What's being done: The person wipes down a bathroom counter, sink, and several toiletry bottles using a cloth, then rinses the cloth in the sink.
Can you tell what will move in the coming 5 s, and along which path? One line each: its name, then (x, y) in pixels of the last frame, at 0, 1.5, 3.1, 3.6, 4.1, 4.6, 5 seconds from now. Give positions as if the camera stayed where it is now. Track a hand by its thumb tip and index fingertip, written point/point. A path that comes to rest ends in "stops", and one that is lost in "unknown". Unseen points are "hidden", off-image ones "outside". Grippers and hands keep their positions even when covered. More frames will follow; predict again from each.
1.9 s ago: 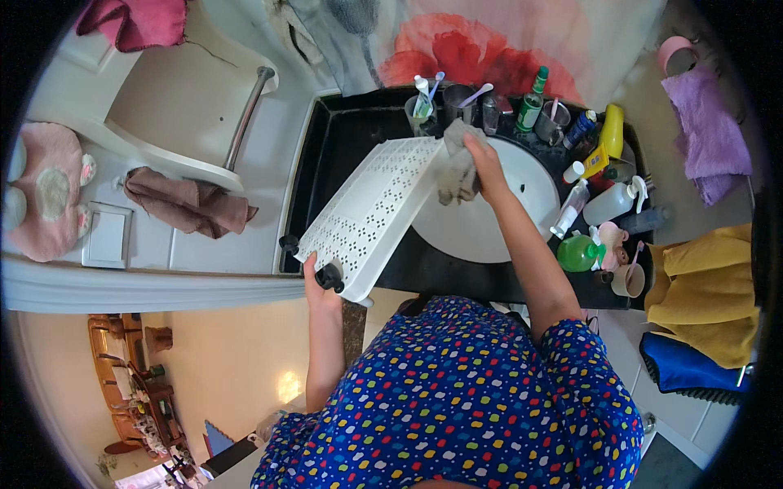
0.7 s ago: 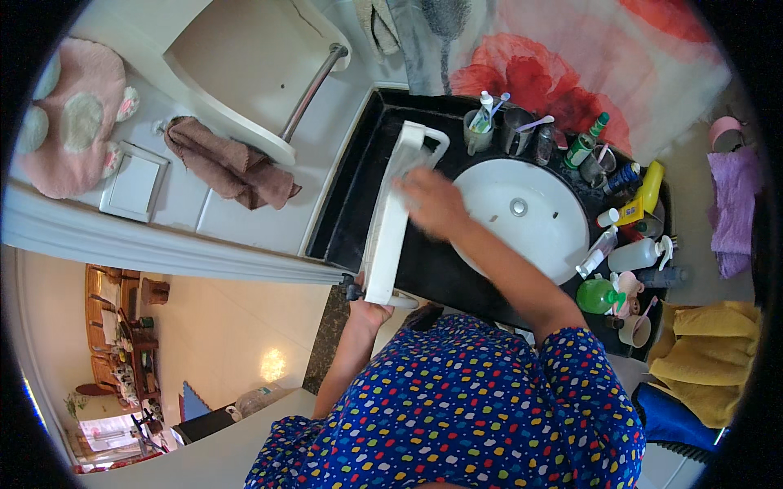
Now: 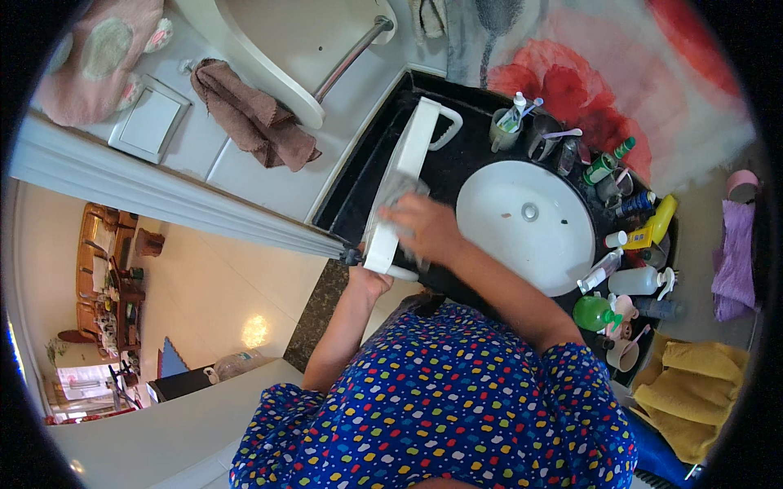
white perforated plastic tray: (401, 183) (386, 181) (416, 217) (440, 219) (447, 219) (430, 193) (437, 197)
grey cleaning cloth: (401, 202) (406, 159) (515, 140) (408, 179) (391, 214) (375, 235) (393, 186)
left hand: (363, 240)/(381, 234) (351, 257)/(347, 257) (345, 225)/(343, 213) (366, 198)/(382, 199) (355, 209)/(375, 207) (332, 197)/(355, 188) (360, 212)/(360, 201)
right hand: (399, 232)/(384, 211) (395, 168)/(411, 130) (505, 108)/(519, 93) (402, 223)/(400, 186) (385, 239)/(366, 214) (385, 255)/(364, 241) (397, 195)/(380, 170)

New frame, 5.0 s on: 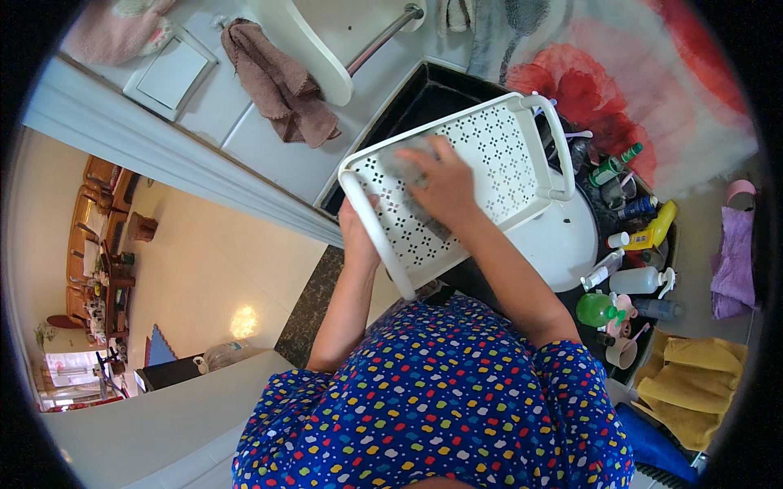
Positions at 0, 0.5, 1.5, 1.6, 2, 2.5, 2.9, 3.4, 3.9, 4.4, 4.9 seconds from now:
white perforated plastic tray: (453, 186) (443, 179) (430, 172) (429, 171) (431, 155) (448, 162) (387, 139) (383, 151) (370, 143) (346, 200) (317, 254)
grey cleaning cloth: (410, 171) (466, 140) (450, 190) (462, 193) (470, 196) (506, 164) (549, 141) (434, 153) (413, 169) (459, 190) (460, 131)
left hand: (374, 196)/(374, 185) (372, 196)/(370, 182) (370, 160)/(387, 161) (368, 155)/(385, 158) (392, 138)/(407, 138) (432, 170)/(429, 147) (349, 150)/(341, 157) (311, 175)/(305, 197) (288, 183)/(289, 207) (244, 277)/(248, 260) (219, 343)/(228, 335)
right hand: (413, 181)/(399, 153) (463, 154)/(470, 128) (445, 180)/(440, 157) (450, 190)/(446, 158) (461, 206)/(467, 160) (519, 172)/(482, 138) (574, 115)/(558, 107) (425, 154)/(423, 135) (409, 171)/(404, 149) (447, 213)/(451, 182) (442, 127)/(450, 103)

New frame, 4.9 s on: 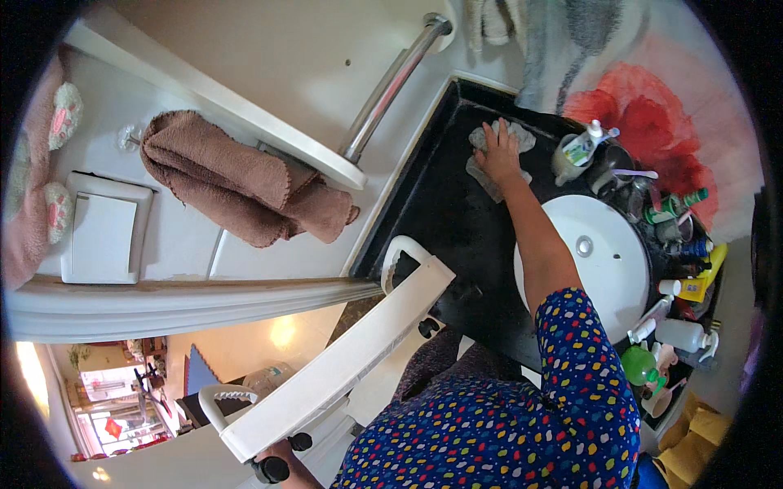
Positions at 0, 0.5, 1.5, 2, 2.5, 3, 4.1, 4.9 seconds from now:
white perforated plastic tray: (340, 361) (347, 364) (462, 207) (466, 175) stops
grey cleaning cloth: (499, 156) (430, 230) (524, 327) (524, 327) (547, 339) (554, 334) (563, 333) (563, 332)
small dark scrap: (617, 257) (617, 257) (617, 257) (617, 257) (617, 257) (617, 257) (617, 257) (601, 270)
left hand: (252, 424)/(261, 409) (256, 430)/(266, 417) (434, 287)/(423, 266) (423, 241)/(426, 227) (417, 314)/(427, 306) (494, 303)/(505, 299) (584, 262)/(586, 256) (587, 266)/(585, 262)
right hand: (479, 152)/(485, 123) (408, 281)/(400, 249) (512, 360)/(510, 330) (512, 358)/(511, 327) (539, 335)/(559, 318) (541, 354)/(553, 333) (540, 351)/(563, 329) (539, 351)/(563, 329)

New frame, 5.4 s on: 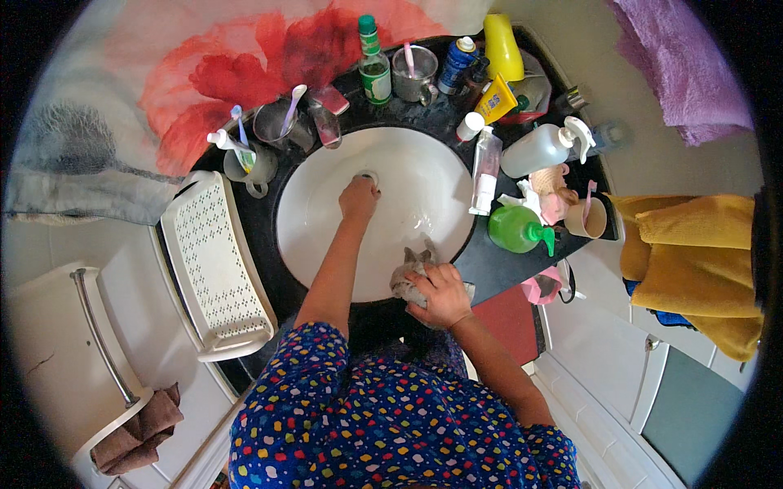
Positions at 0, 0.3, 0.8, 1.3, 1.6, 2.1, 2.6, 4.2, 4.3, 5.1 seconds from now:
grey cleaning cloth: (414, 276) (413, 275) (411, 277) (411, 274) (412, 273) (438, 270) (426, 265) stops
white spray bottle: (538, 149) (538, 149) (538, 149) (538, 149) (538, 149) (538, 149) (538, 149) (248, 420) (245, 420) (223, 377)
left hand: (378, 195)/(373, 194) (430, 136)/(420, 138) (430, 118)/(422, 116) (433, 121)/(415, 117) (421, 112)/(413, 117) (420, 108)/(410, 100) (435, 124)/(426, 123) (271, 411)/(233, 401) (265, 410)/(229, 403) (237, 370)/(206, 379)
right hand: (414, 305)/(411, 273) (412, 304)/(410, 272) (411, 306)/(408, 273) (410, 304)/(408, 272) (410, 302)/(407, 272) (437, 304)/(432, 279) (477, 295)/(487, 279) (308, 324)/(275, 281) (302, 327)/(266, 282) (291, 307)/(257, 275)

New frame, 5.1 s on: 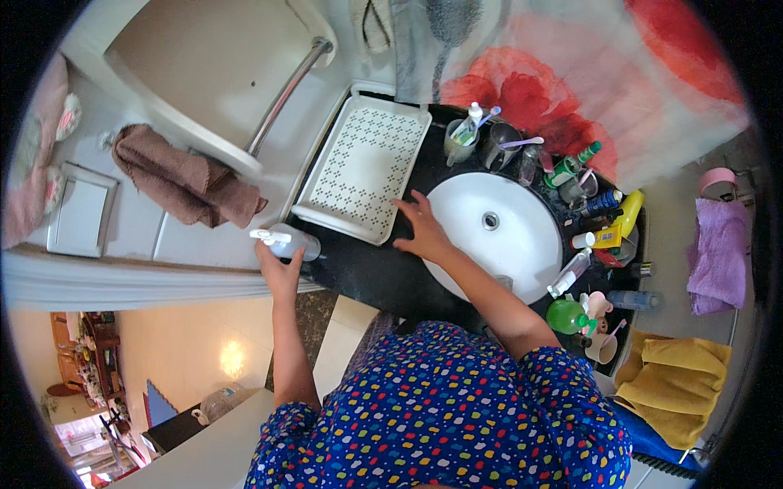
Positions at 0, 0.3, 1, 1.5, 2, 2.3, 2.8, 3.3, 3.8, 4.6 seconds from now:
clear cup with toothbrush and toothpaste: (461, 139) (463, 139) (467, 183) (383, 158) (370, 177) stops
metal mug with purple toothbrush: (500, 145) (500, 145) (500, 145) (500, 145) (500, 145) (500, 145) (500, 145) (505, 145) (505, 144) (401, 125)
left hand: (300, 249)/(266, 230) (307, 283)/(274, 271) (342, 294)/(327, 272) (351, 295)/(338, 272) (345, 299)/(337, 277) (355, 297)/(349, 274) (377, 280)/(381, 260) (387, 292)/(394, 275) (386, 286)/(391, 266) (382, 296)/(381, 275)
right hand: (395, 247)/(394, 205) (446, 169)/(457, 163) (466, 207)/(460, 213) (395, 194)/(393, 202) (390, 204)/(392, 202) (499, 179)/(510, 176) (502, 210)/(507, 203) (486, 166)/(495, 162) (490, 158)/(484, 165) (401, 145)/(399, 157)

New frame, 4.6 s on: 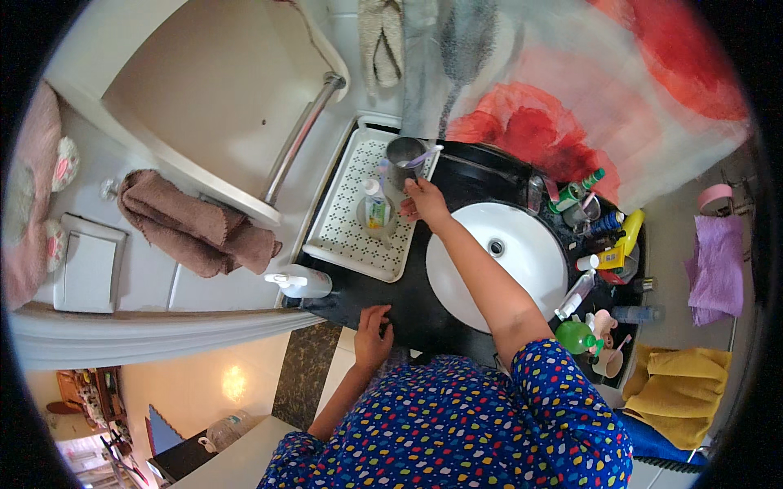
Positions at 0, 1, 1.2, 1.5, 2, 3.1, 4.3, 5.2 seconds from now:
round green pump bottle: (575, 336) (575, 336) (575, 336) (575, 336) (572, 331) (491, 182) (491, 172) (491, 172)
tall green-capped bottle: (573, 193) (573, 193) (573, 193) (573, 193) (573, 193) (573, 193) (574, 213) (372, 138)
left hand: (390, 326)/(389, 307) (377, 290)/(375, 273) (373, 290)/(372, 270) (378, 295)/(381, 273) (434, 315)/(448, 300) (413, 323)/(419, 309) (415, 319)/(419, 309) (400, 312)/(394, 300)
right hand: (405, 180)/(403, 191) (470, 275)/(474, 258) (510, 323)/(513, 314) (564, 354)/(575, 351) (578, 329)/(585, 326) (491, 167)/(494, 165) (577, 204)/(589, 216) (371, 144)/(370, 130)

